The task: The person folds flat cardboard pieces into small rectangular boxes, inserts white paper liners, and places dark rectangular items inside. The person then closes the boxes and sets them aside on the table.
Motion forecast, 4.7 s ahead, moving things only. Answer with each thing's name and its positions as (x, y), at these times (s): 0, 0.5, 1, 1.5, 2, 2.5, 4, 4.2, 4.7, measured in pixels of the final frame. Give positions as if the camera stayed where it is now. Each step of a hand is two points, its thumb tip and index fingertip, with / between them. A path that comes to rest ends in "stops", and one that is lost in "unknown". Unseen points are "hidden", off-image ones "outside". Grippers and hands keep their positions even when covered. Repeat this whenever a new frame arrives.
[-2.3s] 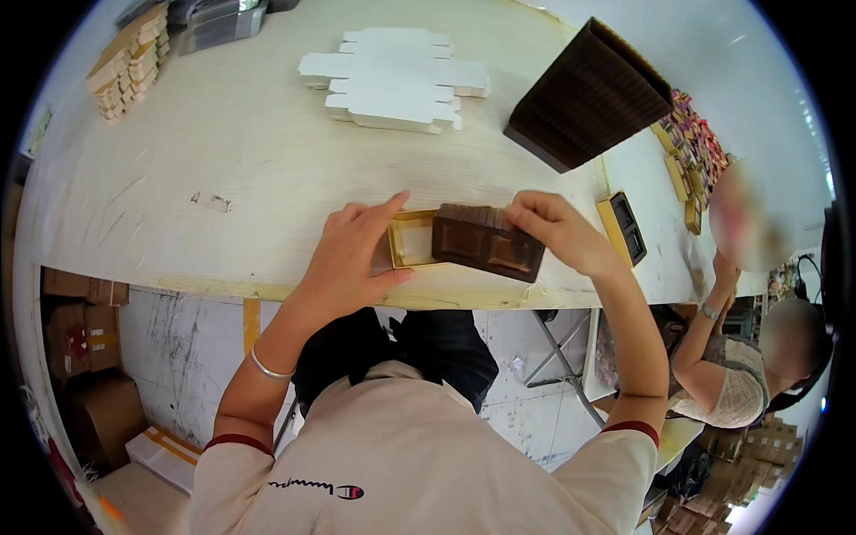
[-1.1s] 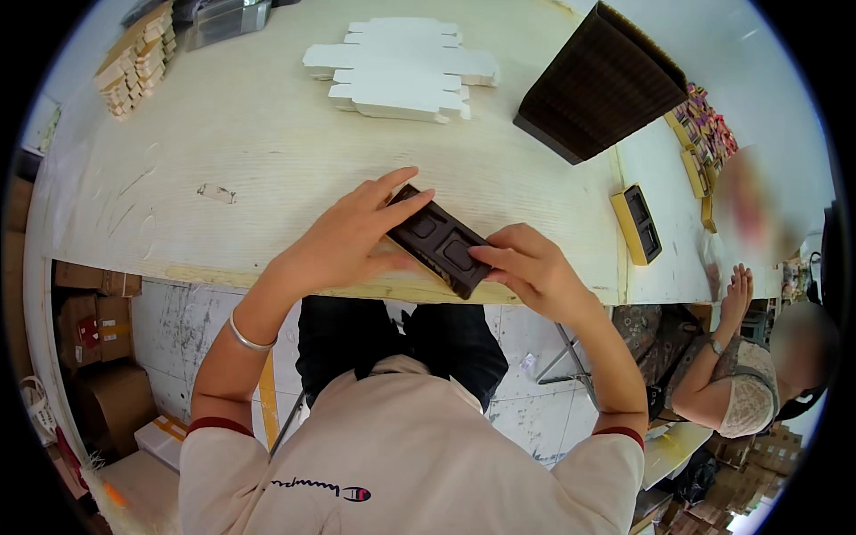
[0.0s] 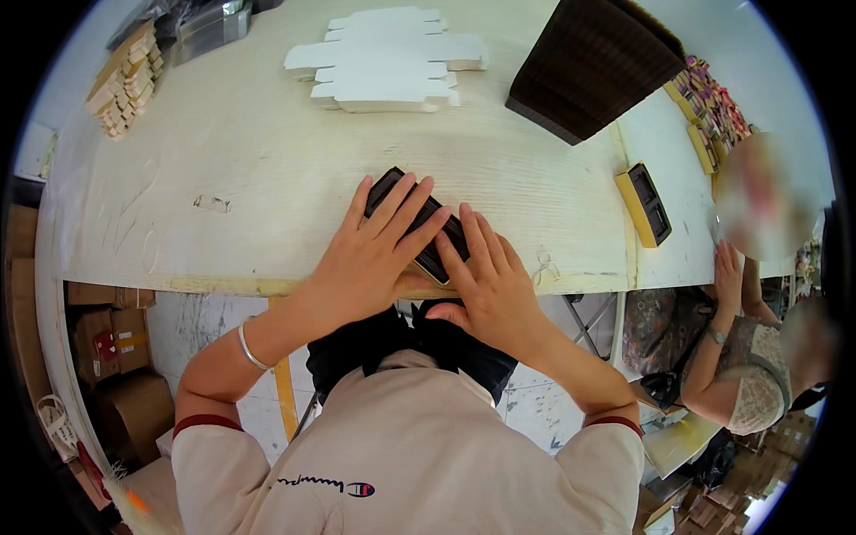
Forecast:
gold cardboard box: (417, 234) (417, 232) (407, 217) (414, 213) (419, 214) (402, 227) (650, 200) stops
dark brown plastic tray: (419, 225) (424, 226) (412, 212) (418, 206) (425, 198) (405, 217) (659, 195) stops
gold and white cardboard box: hidden hidden hidden hidden hidden hidden (389, 54) (396, 51) (379, 234)
left hand: (422, 275)/(443, 209) (391, 248)/(403, 170) (376, 197)/(368, 144) (376, 182)/(390, 152) (389, 222)/(390, 153) (384, 240)/(392, 182) (367, 102)/(366, 95) (351, 103)/(359, 88) (392, 280)/(388, 265)
right hand: (438, 289)/(444, 232) (421, 277)/(438, 226) (432, 259)/(439, 215) (444, 257)/(449, 218) (446, 249)/(444, 207) (415, 246)/(396, 223) (533, 142)/(531, 138) (534, 138)/(534, 129) (441, 303)/(431, 290)

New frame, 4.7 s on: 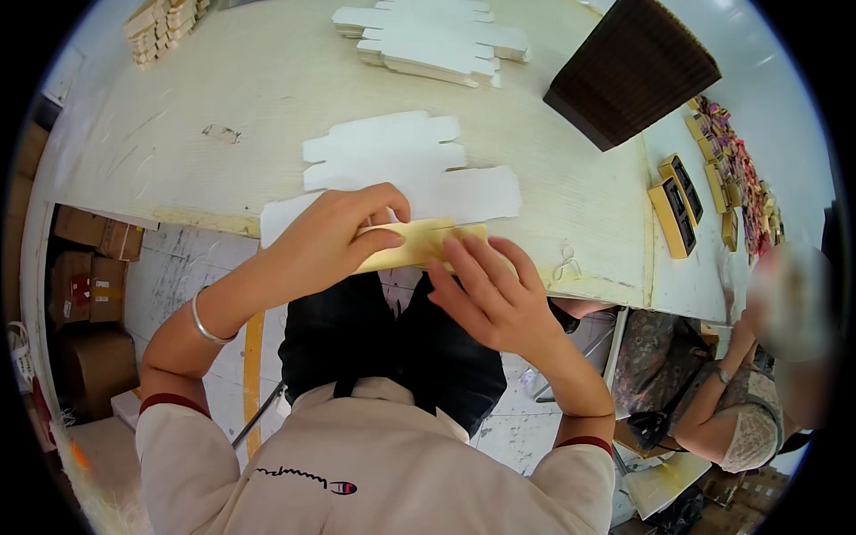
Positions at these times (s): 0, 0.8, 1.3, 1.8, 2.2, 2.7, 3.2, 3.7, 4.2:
gold and white cardboard box: (395, 191) (399, 189) (382, 235) (395, 228) (403, 221) (421, 209) (424, 212) (420, 205) (427, 187)
left hand: (399, 246)/(396, 229) (380, 225)/(371, 206) (361, 190)/(377, 182) (378, 194)/(383, 207) (377, 270)/(375, 227) (428, 246)/(413, 209) (397, 267)/(406, 238) (412, 258)/(404, 247) (412, 242)/(415, 211)
right hand: (449, 283)/(442, 262) (429, 237)/(429, 224) (454, 314)/(440, 272) (421, 276)/(414, 252) (416, 253)/(420, 241) (433, 269)/(426, 230) (427, 262)/(442, 252) (449, 294)/(434, 255) (438, 249)/(445, 225)

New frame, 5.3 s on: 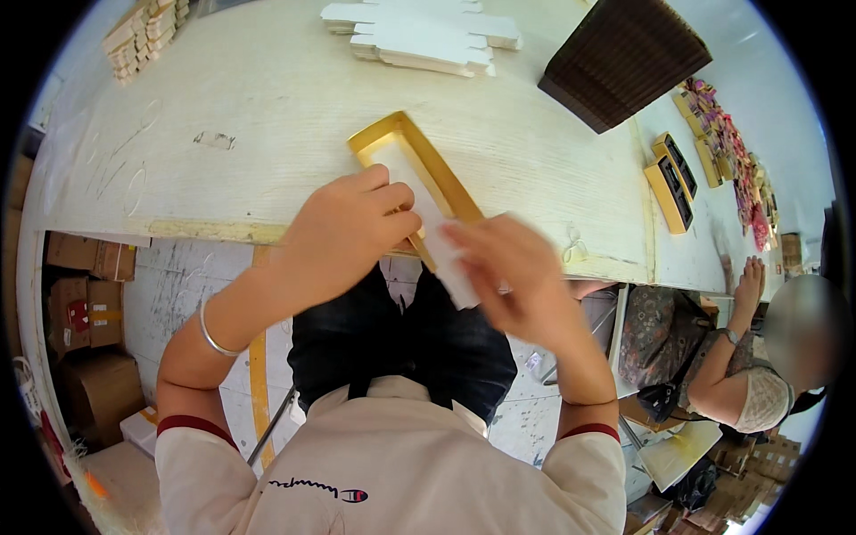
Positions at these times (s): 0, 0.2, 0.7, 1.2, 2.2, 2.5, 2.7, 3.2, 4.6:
gold and white cardboard box: (419, 194) (428, 198) (427, 187) (431, 185) (425, 179) (418, 173) (443, 169) (432, 189) (491, 173)
dark brown plastic tray: hidden hidden hidden hidden hidden hidden (681, 19) outside (501, 136)
left hand: (395, 254)/(403, 228) (389, 271)/(398, 232) (434, 248)/(425, 238) (433, 237)/(429, 217) (410, 241)/(403, 233) (424, 254)/(419, 224) (427, 274)/(456, 187) (391, 221)/(457, 149) (455, 231)/(458, 148)
right hand: (467, 263)/(455, 228) (482, 261)/(461, 228) (452, 254)/(451, 238) (456, 253)/(452, 232) (427, 247)/(425, 230) (583, 125)/(595, 90) (696, 51)/(701, 37) (679, 41)/(688, 52) (509, 170)/(505, 166)

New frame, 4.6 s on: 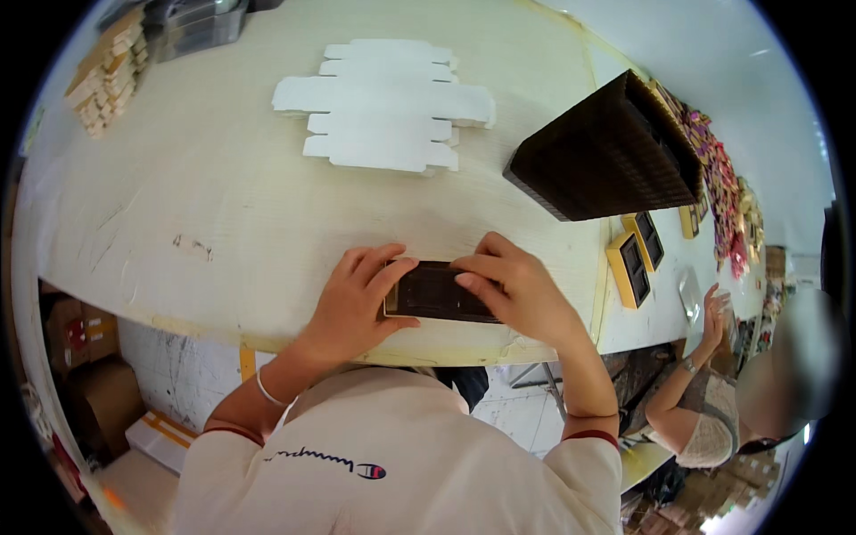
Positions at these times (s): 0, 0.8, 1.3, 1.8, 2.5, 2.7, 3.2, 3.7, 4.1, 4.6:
gold and white cardboard box: (439, 297) (427, 287) (427, 281) (423, 278) (410, 303) (416, 304) (532, 301) (629, 255) stops
dark brown plastic tray: (443, 290) (429, 282) (434, 280) (431, 277) (419, 300) (424, 301) (539, 297) (639, 252) stops
gold and white cardboard box: hidden hidden hidden hidden hidden hidden hidden (405, 154) (369, 128) outside
left hand: (412, 323)/(414, 259) (418, 323)/(401, 237) (433, 320)/(422, 240) (421, 295)/(431, 242) (394, 317)/(405, 236) (373, 326)/(393, 251) (403, 350)/(402, 283) unknown
right hand: (459, 284)/(456, 275) (465, 329)/(464, 282) (463, 309)/(449, 284) (445, 322)/(448, 280) (419, 333)/(427, 295) (433, 336)/(438, 296) (533, 332)/(550, 297) (525, 264)/(540, 244) (415, 164)/(419, 126) (457, 322)/(449, 310)

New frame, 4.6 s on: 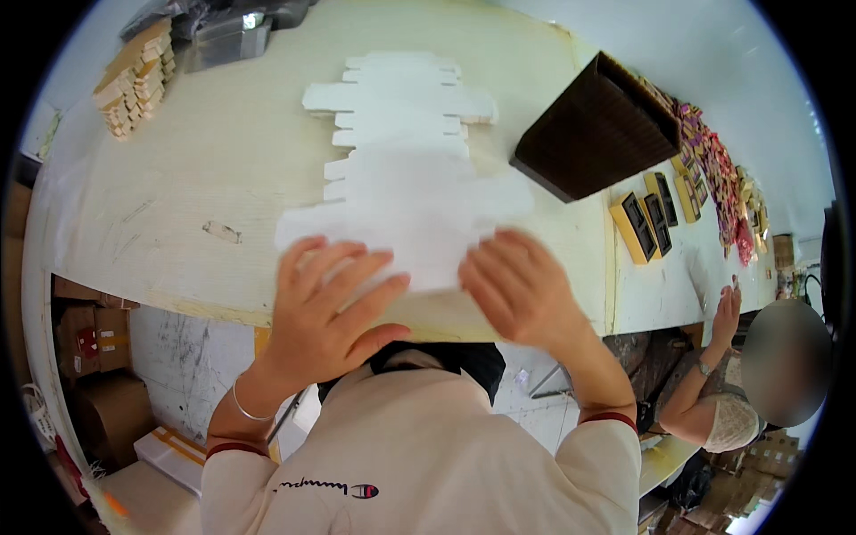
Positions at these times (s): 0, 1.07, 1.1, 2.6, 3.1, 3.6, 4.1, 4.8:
gold and white cardboard box: (405, 218) (424, 264) (420, 266) (430, 312) (480, 288) (499, 281) (491, 273) (501, 261)
left hand: (408, 316)/(397, 281) (406, 316)/(394, 299) (408, 320)/(393, 304) (408, 351)/(401, 306) (432, 286)/(424, 268) (418, 327)/(432, 296) (433, 310)/(431, 300) (437, 301)/(438, 288)
right hand: (475, 284)/(467, 268) (426, 312)/(413, 279) (419, 317)/(407, 281) (426, 347)/(425, 336) (440, 305)/(432, 282) (453, 321)/(462, 310) (464, 347)/(450, 314) (443, 313)/(450, 294)

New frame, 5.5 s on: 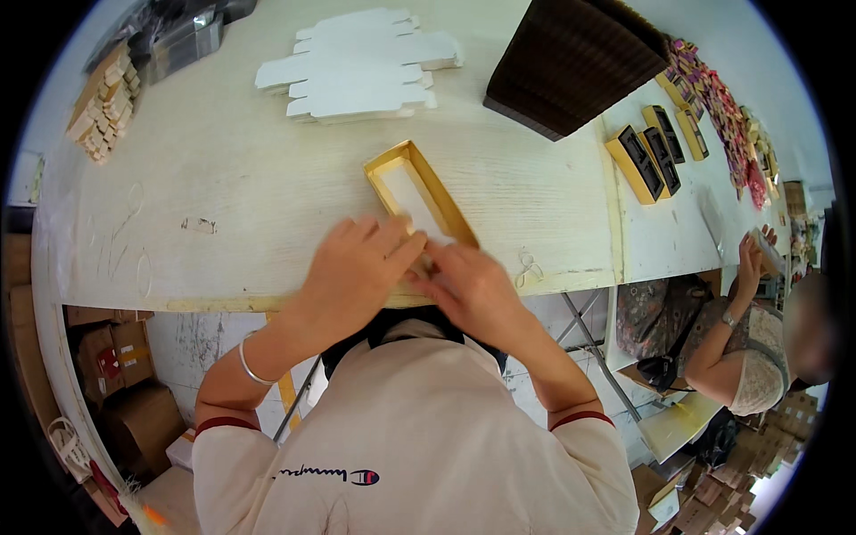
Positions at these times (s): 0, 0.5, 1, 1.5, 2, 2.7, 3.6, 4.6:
gold and white cardboard box: (423, 207) (410, 220) (400, 214) (398, 205) (399, 204) (384, 235) (400, 235) (412, 250)
dark brown plastic tray: hidden hidden hidden hidden hidden (603, 8) (449, 244) (415, 244)
left hand: (401, 276)/(411, 244) (398, 284)/(392, 263) (406, 272)/(410, 266) (397, 257)/(402, 217) (398, 266)/(393, 256) (362, 277)/(355, 218) (388, 267)/(402, 183) (408, 301)/(419, 195)
right hand: (426, 282)/(422, 261) (435, 275)/(440, 262) (456, 300)/(422, 271) (419, 258)/(420, 231) (420, 270)/(416, 261) (638, 59)/(641, 52) (465, 201)/(463, 212) (446, 298)/(435, 267)

